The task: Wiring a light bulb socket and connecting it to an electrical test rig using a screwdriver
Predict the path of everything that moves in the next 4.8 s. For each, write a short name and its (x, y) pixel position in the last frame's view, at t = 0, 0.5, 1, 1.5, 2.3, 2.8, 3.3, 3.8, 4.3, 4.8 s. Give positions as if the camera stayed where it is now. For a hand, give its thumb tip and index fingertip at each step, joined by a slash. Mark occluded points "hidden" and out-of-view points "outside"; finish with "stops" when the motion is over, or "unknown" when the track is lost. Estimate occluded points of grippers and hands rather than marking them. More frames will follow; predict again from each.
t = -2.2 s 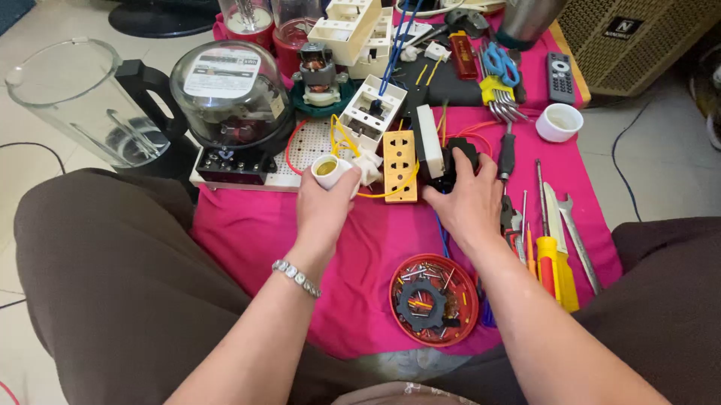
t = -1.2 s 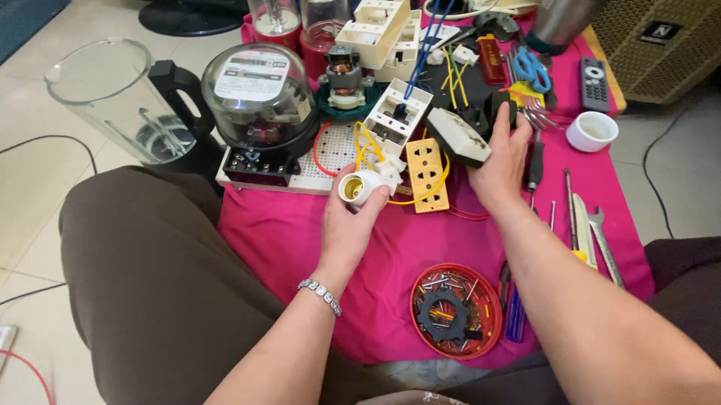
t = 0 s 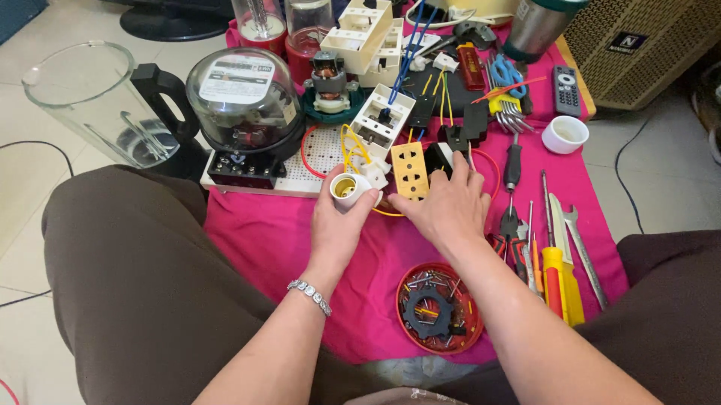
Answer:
white light bulb socket: (349, 189) (353, 184) (346, 181) (356, 195) (377, 235) (380, 225) (369, 207) (331, 199) (342, 192) (364, 207)
yellow three-outlet strip: (410, 172) (453, 119) (424, 139) stops
long screwdriver with translucent red handle: (530, 242) (530, 242) (530, 242) (530, 242) (530, 242) (567, 259) (506, 253) (496, 260) (466, 270) (467, 262)
red bowl of screws with black gear: (440, 308) (440, 308) (440, 308) (440, 308) (440, 308) (440, 308) (440, 308) (440, 308) (440, 316) (422, 277)
yellow wires with white plugs: (375, 175) (380, 181) (380, 195) (387, 196) (385, 199) (379, 195) (393, 204) (384, 207) (384, 213) (394, 212)
left hand: (382, 192)/(344, 165) (383, 190)/(348, 165) (373, 180)/(334, 175) (368, 195)/(350, 186) (393, 239)/(361, 232) (368, 212)/(368, 217) (339, 200)/(383, 213) (332, 181)/(321, 180) (344, 199)/(332, 174) (378, 203)/(366, 197)
right hand: (393, 195)/(433, 179) (433, 133)/(462, 148) (445, 133)/(457, 141) (552, 263)/(540, 274) (539, 263)/(533, 270) (544, 224)/(545, 225) (489, 239)/(479, 217) (470, 251)/(465, 229) (444, 275)/(447, 264) (447, 259)/(450, 254)

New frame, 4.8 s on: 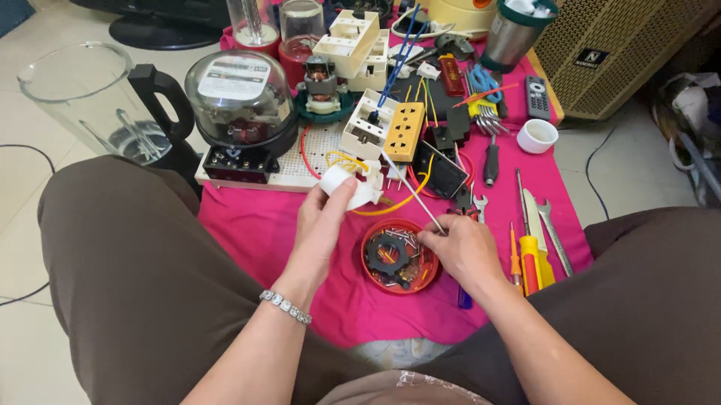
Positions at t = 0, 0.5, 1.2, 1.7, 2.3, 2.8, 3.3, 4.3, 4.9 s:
white light bulb socket: (346, 187) (338, 180) (324, 180) (325, 183) (328, 183) (328, 183) (324, 180) (322, 190) (321, 189)
long screwdriver with translucent red handle: (434, 220) (436, 249) (396, 247) (395, 249) (397, 252) (402, 258) (396, 262) (392, 248) (393, 242)
left hand: (359, 180)/(348, 180) (300, 147)/(349, 167) (302, 165)/(332, 168) (302, 168)/(336, 172) (304, 167)/(333, 171) (308, 165)/(329, 171) (316, 169)/(323, 165) (300, 177)/(325, 178) (301, 179)/(313, 174)
right hand: (422, 239)/(425, 236) (437, 273)/(424, 234) (408, 274)/(392, 249) (404, 272)/(388, 250) (406, 271)/(391, 249) (410, 262)/(386, 247) (417, 259)/(386, 250) (407, 278)/(391, 248) (417, 264)/(405, 247)

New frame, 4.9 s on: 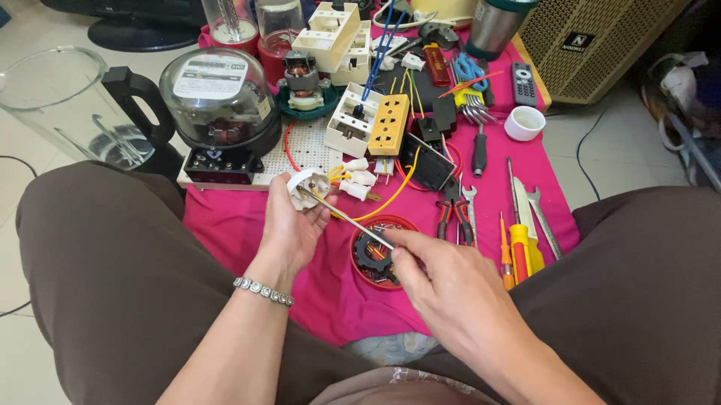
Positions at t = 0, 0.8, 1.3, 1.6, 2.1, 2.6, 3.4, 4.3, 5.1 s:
long screwdriver with translucent red handle: (379, 240) (383, 235) (386, 230) (384, 230) (394, 242) (393, 237) (387, 241) (393, 233) (397, 220)
left hand: (285, 178)/(299, 172) (278, 177)/(301, 175) (278, 176)/(306, 176) (278, 176)/(294, 171) (281, 170)/(306, 169) (284, 171)/(312, 173) (289, 168)/(317, 173) stops
right hand: (403, 261)/(392, 244) (403, 262)/(390, 242) (406, 257)/(392, 237) (405, 259)/(391, 237) (414, 241)/(389, 239) (410, 263)/(396, 240) (404, 265)/(388, 239) (414, 256)/(401, 242) (418, 243)/(400, 219)

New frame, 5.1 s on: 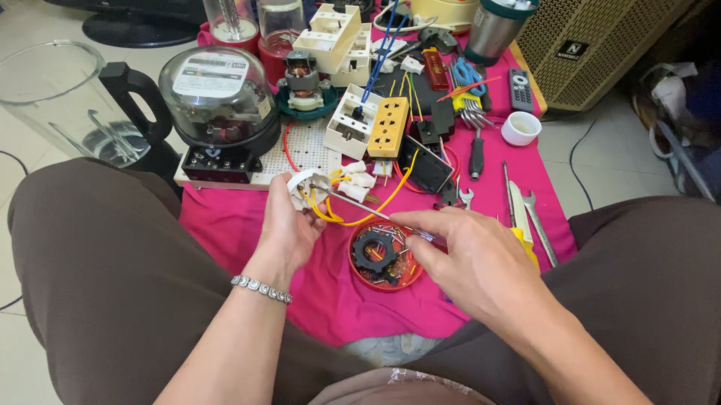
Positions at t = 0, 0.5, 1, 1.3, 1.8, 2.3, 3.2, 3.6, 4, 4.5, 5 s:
long screwdriver with translucent red handle: (397, 223) (392, 225) (385, 225) (378, 234) (381, 234) (389, 249) (391, 238) (390, 235) (388, 235) (396, 243) (371, 193)
right hand: (417, 246)/(399, 221) (415, 248)/(404, 229) (408, 249)/(400, 228) (393, 249)/(380, 243) (406, 247)/(396, 255) (396, 278)/(384, 249) (397, 257)/(389, 237) (402, 254)/(390, 231) (403, 249)/(384, 237) (405, 273)/(383, 238) (367, 211)/(362, 201)

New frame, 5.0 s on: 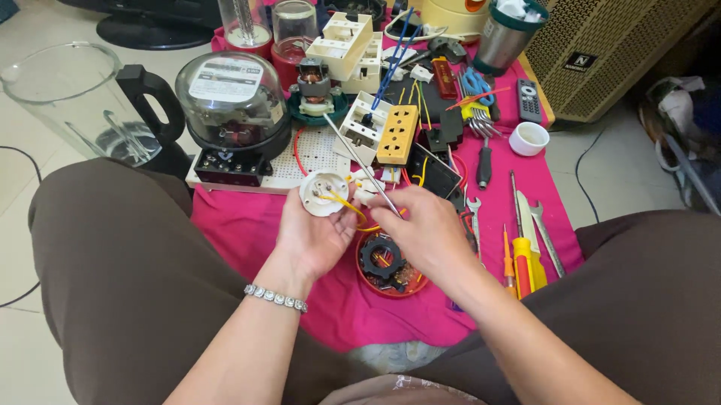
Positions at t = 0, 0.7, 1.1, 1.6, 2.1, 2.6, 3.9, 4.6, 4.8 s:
white light bulb socket: (323, 192) (322, 191) (323, 183) (346, 179) (325, 168) (305, 176) (318, 194) (324, 207) (324, 207)
long screwdriver with translucent red handle: (383, 197) (356, 201) (427, 196) (454, 215) (461, 212) (445, 208) (400, 250) (398, 256) (398, 256)
yellow wires with white plugs: (365, 197) (366, 184) (368, 201) stops
left hand: (306, 177)/(339, 182) (303, 179)/(327, 186) (297, 170)/(327, 180) (346, 172)/(328, 154) (296, 159)/(325, 170) (279, 171)/(305, 181) (290, 170)/(321, 185) (296, 172)/(329, 197) (296, 175)/(329, 195)
right hand: (379, 215)/(374, 205) (339, 219)/(340, 203) (401, 209)/(409, 205) (427, 218)/(434, 218) (434, 213)/(440, 213) (435, 220)/(432, 195) (410, 272)/(396, 248) (409, 278)/(395, 257) (410, 277)/(396, 257)

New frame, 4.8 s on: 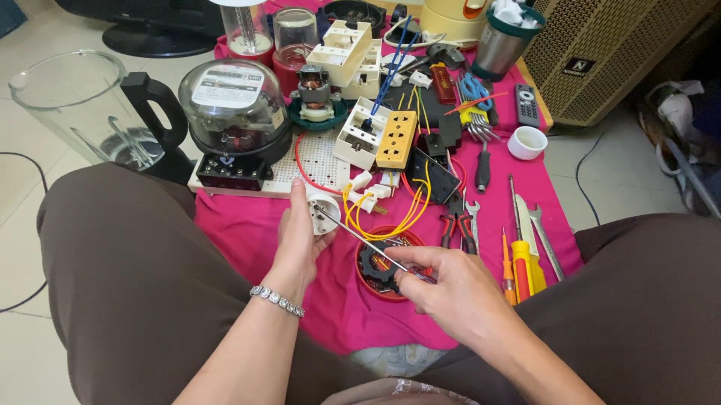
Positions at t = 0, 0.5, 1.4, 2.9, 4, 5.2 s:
white light bulb socket: (321, 214) (324, 211) (328, 196) (326, 191) (324, 190) (316, 193)
long screwdriver with translucent red handle: (393, 261) (395, 260) (411, 268) (414, 259) (404, 250) (409, 246)
left hand: (294, 182)/(326, 202) (303, 187)/(326, 195) (316, 190)/(326, 190) (310, 185)/(320, 184) (305, 183)/(318, 184) (293, 183)/(311, 188)
right hand: (405, 282)/(391, 262) (407, 279)/(393, 260) (417, 296)/(426, 284) (426, 285)/(432, 272) (427, 269)/(423, 273) (430, 266)/(414, 253)

